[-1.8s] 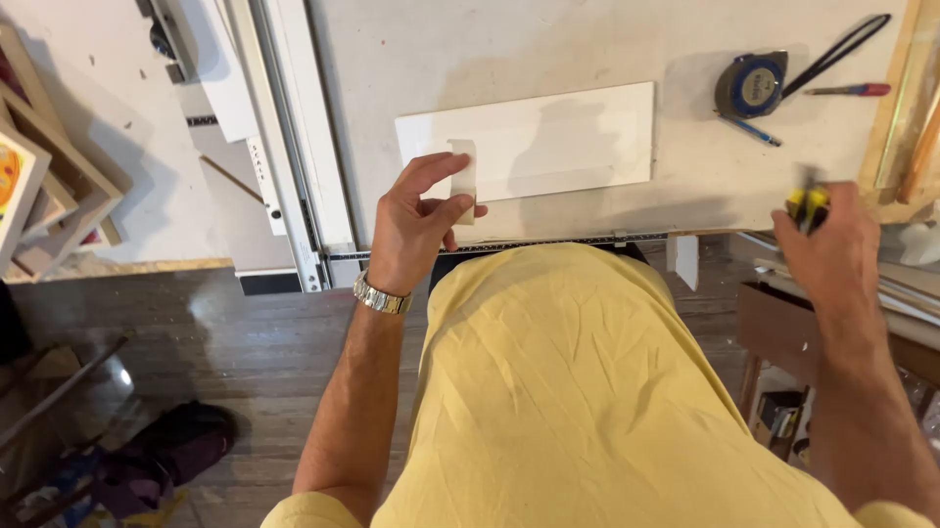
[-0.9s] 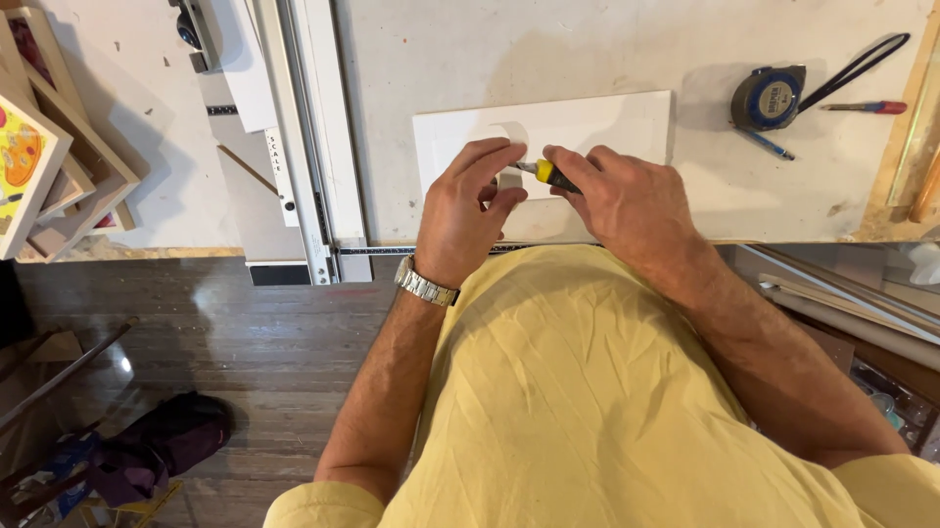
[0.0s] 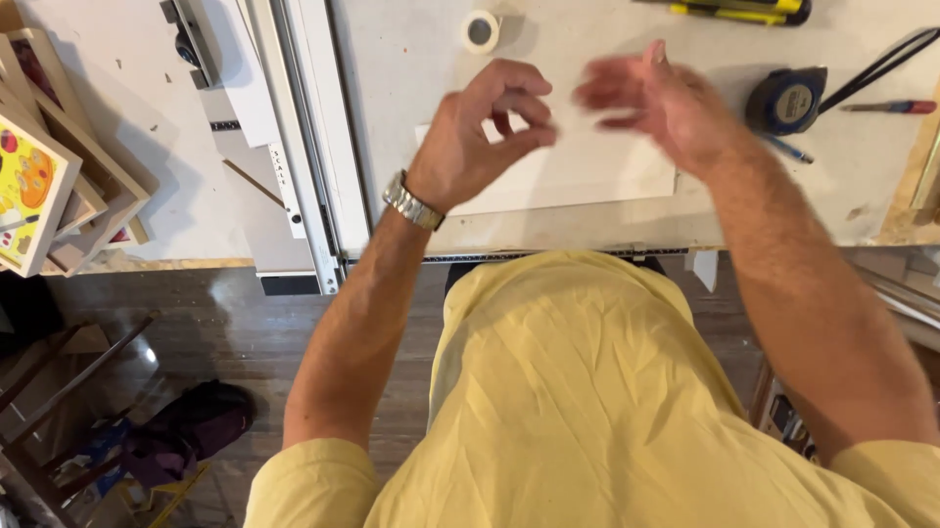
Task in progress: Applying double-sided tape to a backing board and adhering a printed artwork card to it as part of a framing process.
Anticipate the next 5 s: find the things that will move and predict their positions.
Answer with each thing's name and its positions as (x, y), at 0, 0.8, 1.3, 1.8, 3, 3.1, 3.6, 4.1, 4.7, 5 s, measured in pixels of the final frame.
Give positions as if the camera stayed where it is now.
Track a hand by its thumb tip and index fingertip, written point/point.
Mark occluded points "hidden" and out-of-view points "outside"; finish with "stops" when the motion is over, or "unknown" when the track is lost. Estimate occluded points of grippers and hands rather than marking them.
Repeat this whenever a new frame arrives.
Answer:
short strip of tape: (540, 132) (530, 241) (535, 247) (536, 248) (511, 214) (502, 214) (447, 203) stops
left hand: (556, 134)/(539, 93) (516, 239)/(519, 235) (518, 251)/(520, 248) (523, 251)/(521, 245) (495, 217)/(491, 210) (485, 216)/(480, 204) (430, 191)/(424, 169) (429, 192)/(424, 169) (435, 188)/(424, 168) (432, 178)/(413, 167)
right hand: (655, 43)/(583, 71) (539, 243)/(538, 232) (551, 245)/(551, 238) (550, 244)/(549, 237) (526, 219)/(529, 209) (514, 217)/(519, 209) (455, 211)/(468, 215) (454, 206)/(472, 210) (451, 202)/(479, 210) (451, 208)/(505, 211)

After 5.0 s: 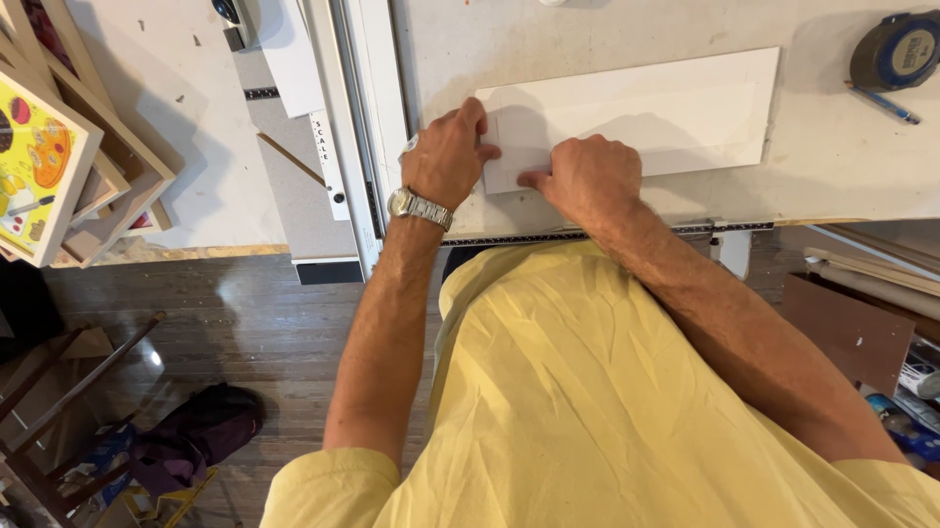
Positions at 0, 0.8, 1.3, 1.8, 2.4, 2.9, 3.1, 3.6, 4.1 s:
white tape roll: (552, 1) (552, 1) (552, 1) (552, 1) (552, 1) (552, 1) (552, 1) outside (593, 201)
left hand: (496, 149)/(477, 135) (497, 207)/(503, 161) (485, 193)/(495, 170) (490, 222)/(510, 188) (493, 210)/(496, 184) (528, 198)/(499, 192) (528, 196)/(500, 192) (499, 193)/(504, 180) (597, 224)/(591, 177)
right hand: (515, 182)/(575, 184) (515, 175)/(554, 165) (528, 173)/(558, 155) (484, 160)/(523, 135) (527, 183)/(547, 165) (564, 159)/(600, 156) (576, 125)/(619, 130) (576, 8)/outside (615, 218)/(604, 186)

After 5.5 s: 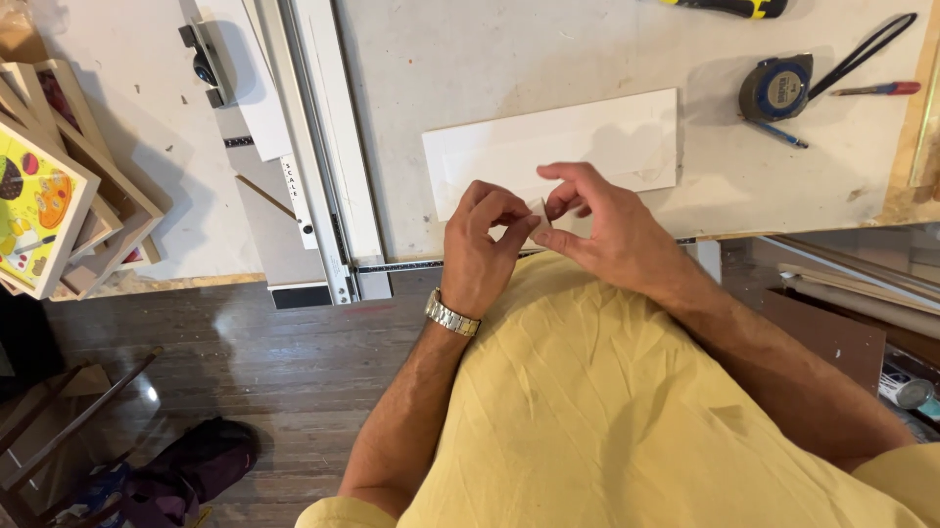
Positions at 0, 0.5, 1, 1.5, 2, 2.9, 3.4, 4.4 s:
white tape roll: (538, 216) (551, 219) (573, 219) (582, 212) (592, 210) (595, 171) (569, 174) (530, 93)
yellow and black utility knife: (723, 4) (723, 4) (723, 4) (723, 4) (723, 4) (723, 4) outside (577, 145)
left hand: (533, 216)/(524, 215) (524, 205)/(522, 209) (554, 229)/(543, 175) (548, 211)/(548, 205) (541, 196)/(540, 194) (563, 202)/(558, 187) (538, 211)/(544, 188) (529, 157)/(522, 114)
right hand: (533, 237)/(541, 170) (543, 221)/(541, 200) (555, 247)/(564, 197) (567, 220)/(573, 196) (564, 218)/(570, 190) (595, 158)/(600, 133) (690, 17)/outside (587, 146)/(575, 133)

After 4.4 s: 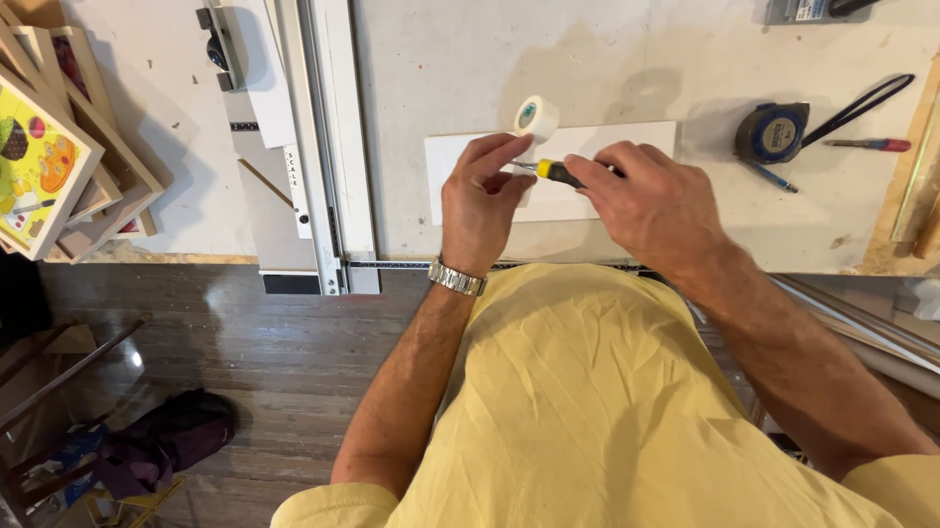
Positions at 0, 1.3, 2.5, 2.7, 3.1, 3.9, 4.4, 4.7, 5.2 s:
white tape roll: (536, 117) (554, 90) stops
yellow and black utility knife: (576, 173) (704, 54) stops
short strip of tape: hidden (511, 195) (442, 166) (446, 163) (441, 161) (445, 160) hidden hidden hidden
left hand: (528, 177)/(526, 136) (512, 199)/(504, 140) (434, 169)/(433, 179) (434, 169)/(432, 180) (435, 164)/(424, 154) (443, 164)/(415, 170) (435, 232)/(441, 225) stops
right hand: (584, 175)/(574, 161) (546, 118)/(564, 85) (450, 158)/(464, 164) (454, 155)/(469, 160) (447, 157)/(456, 161) (449, 155)/(484, 133) (425, 173)/(452, 167) (430, 180)/(460, 178) (447, 145)/(467, 145)

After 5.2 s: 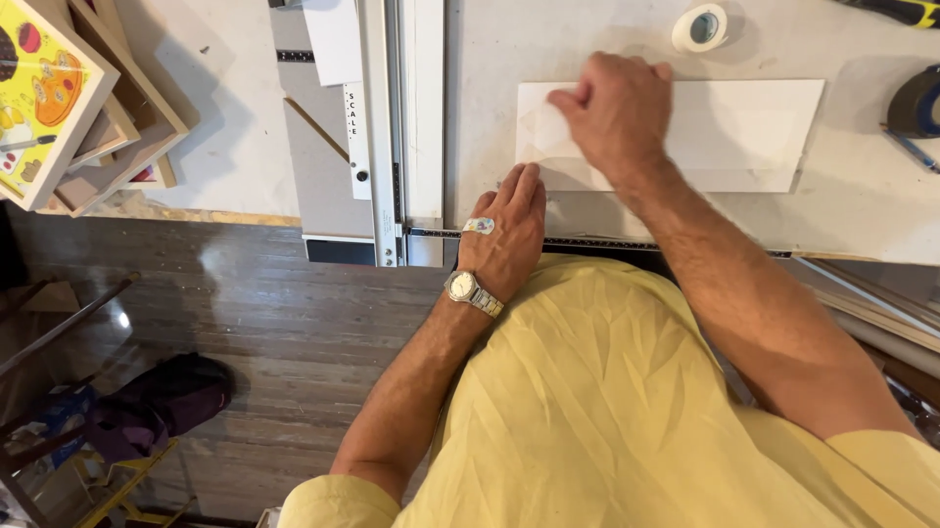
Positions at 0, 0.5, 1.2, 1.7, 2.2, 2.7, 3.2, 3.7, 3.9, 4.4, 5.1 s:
white tape roll: (701, 28) (701, 28) (701, 8) (749, 108) (772, 123) (780, 118) (785, 111) (769, 122) (770, 119) (699, 77) outside
yellow and black utility knife: (896, 9) (896, 9) (896, 9) (896, 9) (896, 9) (896, 9) (896, 9) (896, 9) outside outside (920, 34)
left hand: (522, 206)/(535, 184) (526, 205)/(537, 191) (614, 166)/(621, 137) (740, 137)/(730, 116) (744, 156)/(735, 118) (783, 146)/(778, 117) (766, 156)/(782, 162) (749, 210)/(799, 146) (764, 209)/(801, 136) (705, 170)/(742, 95) (650, 76)/outside
right hand: (547, 96)/(576, 98) (513, 113)/(550, 103) (737, 53)/(716, 15) (793, 123)/(756, 106) (852, 113)/(796, 115) (826, 129)/(800, 125) (842, 124)/(815, 113) (810, 76)/(782, 104) (869, 24)/outside outside (901, 69)/(921, 38)

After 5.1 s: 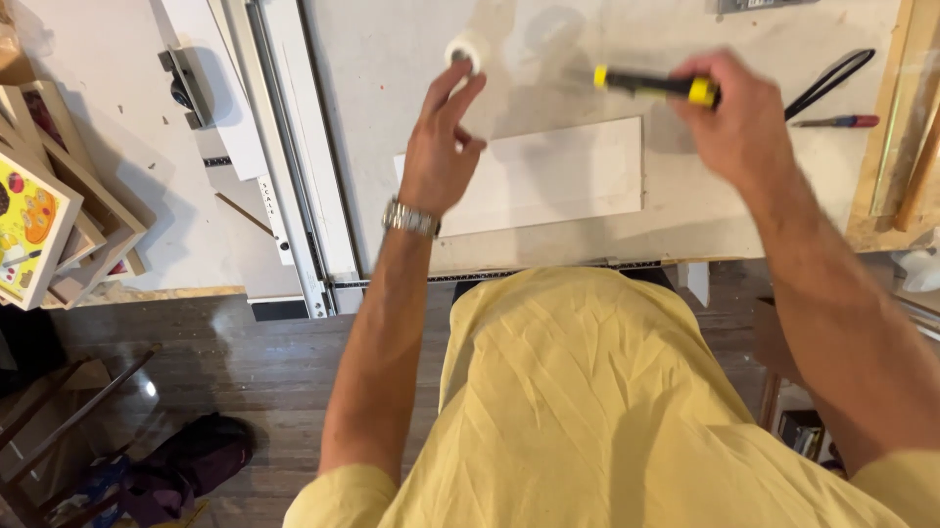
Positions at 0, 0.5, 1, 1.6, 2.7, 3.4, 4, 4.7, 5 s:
white tape roll: (467, 54) (565, 64) stops
yellow and black utility knife: (651, 84) (670, 18) (670, 18) (670, 18) (670, 18) (670, 18) (670, 18) (670, 18) hidden
short strip of tape: (486, 135) (548, 131) (559, 155) (587, 158) (622, 178) (637, 149) (627, 144) (627, 146) hidden
left hand: (476, 139)/(482, 75) (537, 144)/(527, 79) (552, 150)/(549, 148) (584, 150)/(582, 151) (605, 177)/(598, 177) (632, 142)/(611, 150) (628, 138)/(607, 141) (558, 167)/(573, 161) (555, 177)/(575, 151)
right hand: (670, 104)/(676, 79) (566, 131)/(564, 125) (564, 152)/(568, 152) (597, 155)/(599, 157) (668, 156)/(651, 165) (645, 149)/(645, 157) (626, 141)/(659, 168) (626, 155)/(665, 163) (601, 138)/(642, 128)

